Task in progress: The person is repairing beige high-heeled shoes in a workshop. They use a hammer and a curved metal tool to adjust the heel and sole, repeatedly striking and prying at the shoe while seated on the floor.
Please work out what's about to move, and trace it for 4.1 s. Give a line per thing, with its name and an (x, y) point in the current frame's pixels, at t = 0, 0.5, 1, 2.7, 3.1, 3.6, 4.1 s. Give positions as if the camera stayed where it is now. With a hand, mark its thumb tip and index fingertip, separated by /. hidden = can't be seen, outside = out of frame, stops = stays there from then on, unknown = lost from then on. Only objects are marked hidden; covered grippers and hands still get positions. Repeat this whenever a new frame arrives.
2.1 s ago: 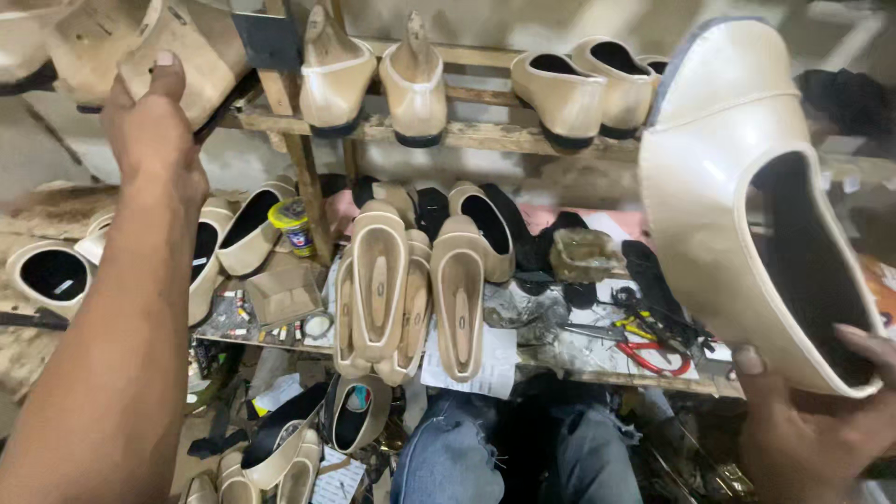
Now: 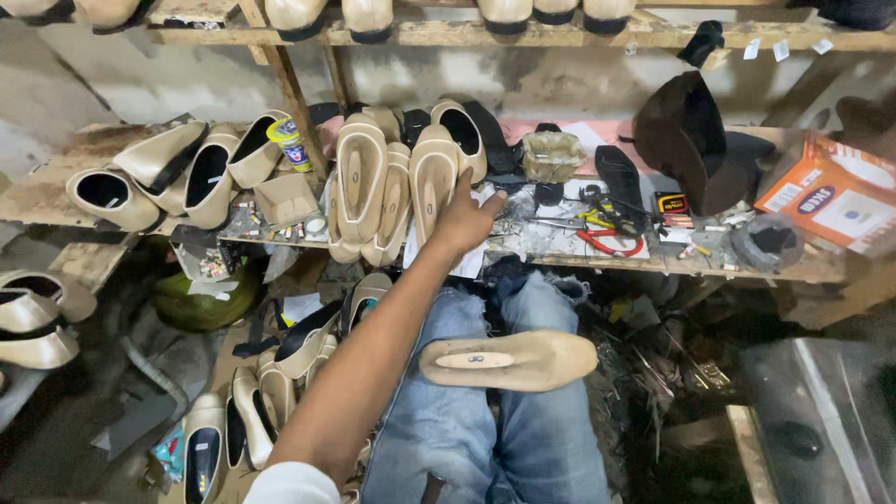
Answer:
beige shoe upper with black lining: hidden hidden outside outside (494, 417) (520, 411) (518, 304)
beige shoe with black lining and sole: (459, 137) (488, 127) (485, 140) stops
left hand: (506, 196)/(467, 166) (517, 153)/(493, 134) (514, 222)/(511, 197) (445, 383)/(437, 331) (496, 477)/(509, 424) (372, 467)/(394, 375) (403, 288)/(429, 277)

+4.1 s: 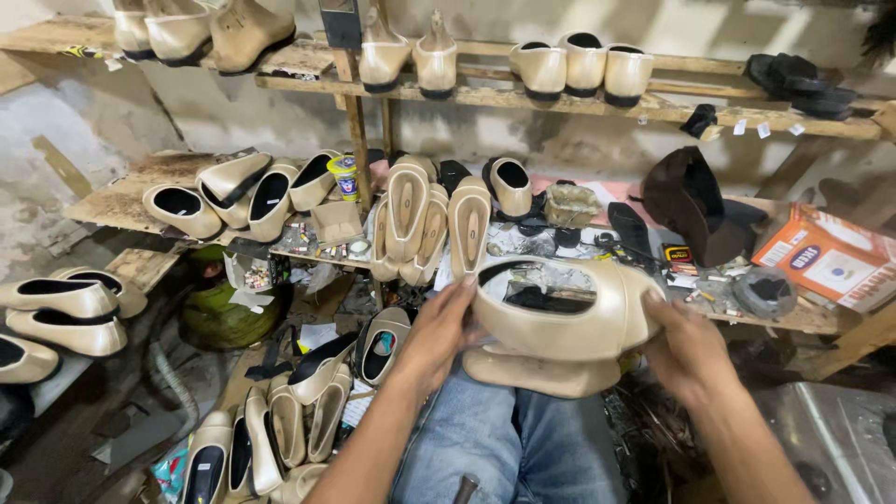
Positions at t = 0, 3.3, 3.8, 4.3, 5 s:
beige shoe upper with black lining: (563, 308) (525, 327) (528, 327) (512, 340) (557, 356)
left hand: (469, 285)/(484, 283) (468, 373)/(455, 350) (470, 374)/(458, 351) (456, 360)/(443, 339) (487, 367)/(476, 336)

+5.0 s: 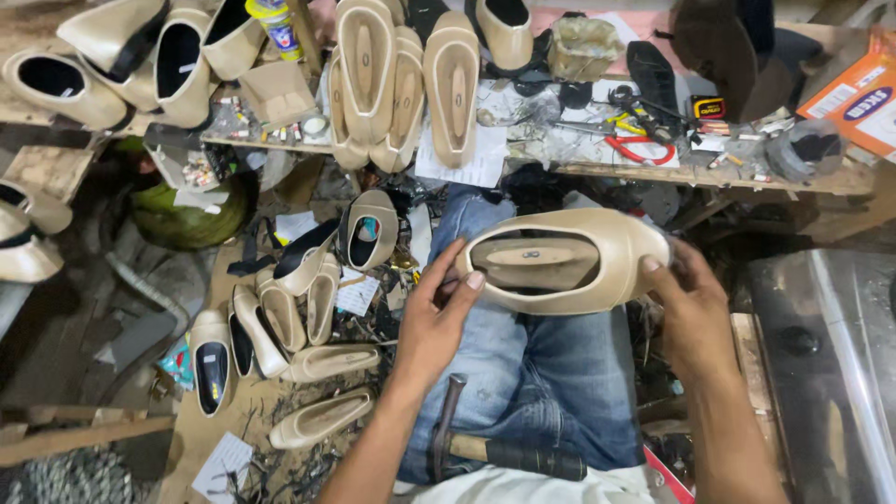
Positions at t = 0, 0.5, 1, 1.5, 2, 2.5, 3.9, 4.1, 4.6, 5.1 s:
wooden shoe last with insole: (546, 262) (546, 262) (546, 262) (556, 273) (573, 266) (487, 228) (454, 186) (501, 207) (480, 289) (486, 225)
beige shoe upper with black lining: (563, 262) (594, 268) (603, 275) (602, 274) (606, 277) (537, 229) (414, 174) (487, 203) (524, 313) (464, 251)
dark metal lasting pincers: (637, 112) (637, 112) (637, 112) (637, 112) (637, 112) (637, 112) (665, 95) (657, 135) (636, 329) (523, 242)
left hand: (480, 282)/(466, 243) (516, 304)/(495, 254) (530, 293)/(506, 255) (526, 292)/(504, 265) (527, 291)/(508, 257) (610, 310)/(573, 248) (416, 157)/(368, 87) (488, 226)/(466, 156) (555, 345)/(598, 303) (472, 269)/(466, 218)
right hand: (648, 266)/(653, 243) (690, 257)/(677, 250) (699, 257)/(684, 249) (700, 261)/(692, 253) (706, 264)/(690, 254) (626, 229)/(632, 202) (667, 78)/(656, 82) (654, 147)/(636, 178) (680, 391)/(695, 381) (522, 276)/(528, 253)

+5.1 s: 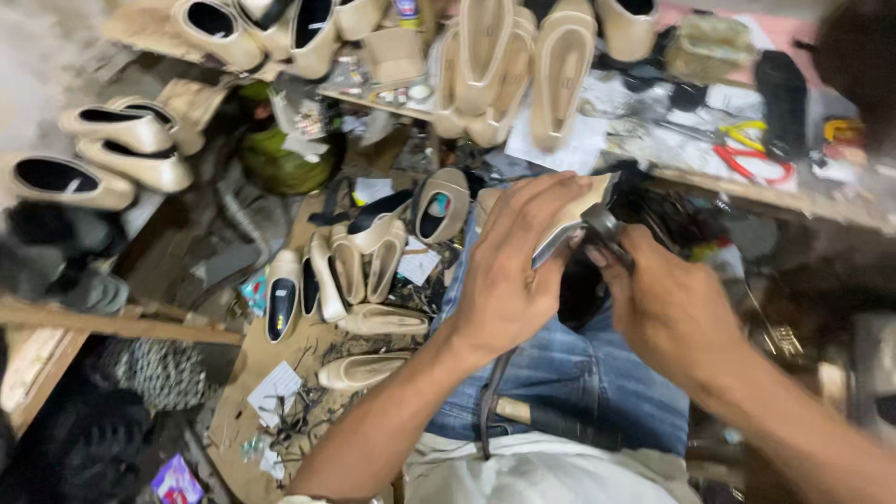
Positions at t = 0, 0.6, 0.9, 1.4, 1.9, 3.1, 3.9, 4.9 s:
wooden shoe last with insole: (560, 221) (501, 220) (525, 237) (533, 231) (475, 240) (636, 248) (623, 264) (615, 284)
beige shoe upper with black lining: (563, 221) (507, 212) (524, 226) (533, 222) (473, 222) (644, 246) (629, 262) (620, 277)
dark metal lasting pincers: (608, 235) (588, 217) (567, 202) (574, 207) (504, 209) (638, 474) stops
cobbler's hammer with black-wrapped handle: (525, 414) (525, 414) (525, 414) (525, 414) (525, 414) (524, 430) (702, 266) (662, 309)
left hand: (564, 242)/(575, 188) (504, 212)/(487, 158) (530, 233)/(521, 190) (529, 238)/(530, 184) (475, 236)/(480, 164) (665, 170)/(655, 148) (641, 248)/(652, 206) (631, 275)/(640, 223)
right hand: (607, 263)/(618, 241) (634, 282)/(628, 230) (591, 255)/(617, 254) (600, 254)/(638, 254) (518, 243)/(535, 221) (525, 456)/(524, 414) (707, 283)/(672, 275) (656, 319)/(651, 319)

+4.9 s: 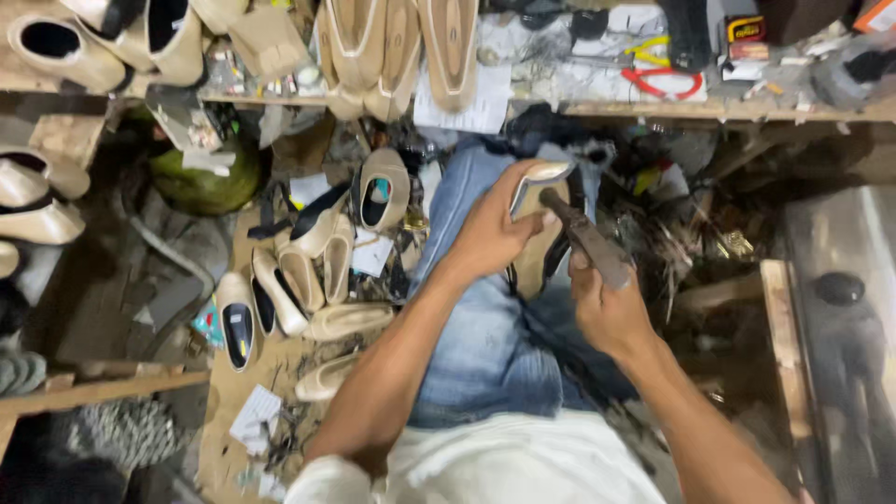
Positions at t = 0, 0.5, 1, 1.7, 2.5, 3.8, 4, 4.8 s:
wooden shoe last with insole: (539, 235) (485, 210) (503, 71) (511, 115) (451, 160) (496, 184) (522, 182) (430, 187)
beige shoe upper with black lining: (543, 227) (486, 202) (503, 103) (509, 135) (445, 135) (498, 200) (525, 201) (432, 198)
cobbler's hammer with black-wrapped handle: (591, 249) (508, 394) stops
left hand: (553, 221)/(551, 166) (419, 181)/(379, 125) (405, 183)/(383, 122) (429, 188)/(415, 147) (456, 173)/(381, 51) (528, 252)/(456, 104) (523, 249)/(484, 128) (475, 240)/(375, 129)
right hand: (587, 261)/(583, 263) (644, 256)/(589, 254) (599, 15)/(582, 3) (603, 45)/(584, 75) (452, 137)/(473, 37) (530, 248)/(484, 149) (558, 259)/(494, 171) (465, 245)/(453, 154)

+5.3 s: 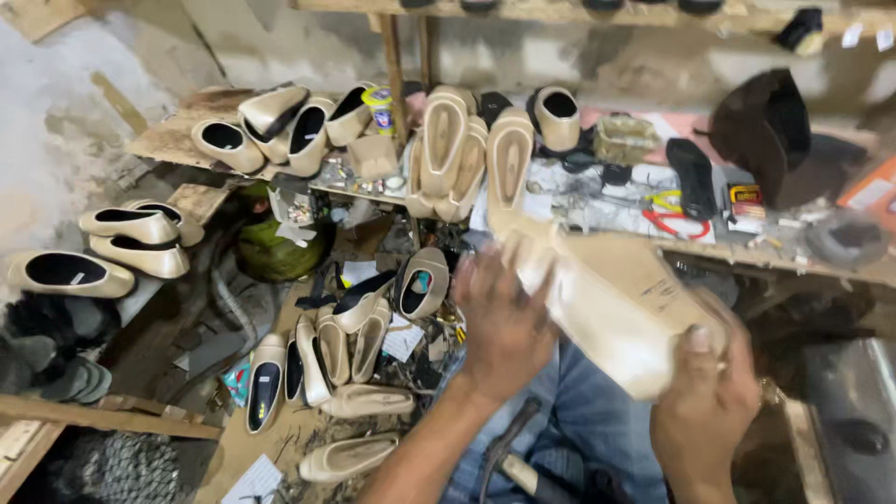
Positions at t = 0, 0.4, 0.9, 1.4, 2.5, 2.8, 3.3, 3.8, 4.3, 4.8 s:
wooden shoe last with insole: (623, 294) (611, 324) outside outside (526, 426) (534, 439) (525, 274) (528, 327) (502, 314) (539, 287)
beige shoe upper with black lining: (605, 308) (599, 306) outside outside (526, 396) (536, 407) (519, 271) (527, 329) (502, 319) (539, 294)
dark metal lasting pincers: outside outside outside outside outside outside outside outside (614, 501) (612, 383)
left hand: (564, 307)/(550, 259) (544, 284)/(584, 281) (570, 284)/(613, 306) (512, 283)/(552, 299) (464, 369)/(490, 366) (484, 375)/(503, 384) (521, 317)/(531, 301) (511, 335)/(516, 288) (501, 305)/(492, 276) (524, 305)/(508, 272)
right hand: (698, 332)/(697, 299) (640, 401)/(669, 351) outside outside (583, 379)/(553, 378) (591, 384)/(561, 386) (593, 225)/(556, 258) (539, 327)/(530, 306) outside/(628, 493) (590, 397)/(608, 395)

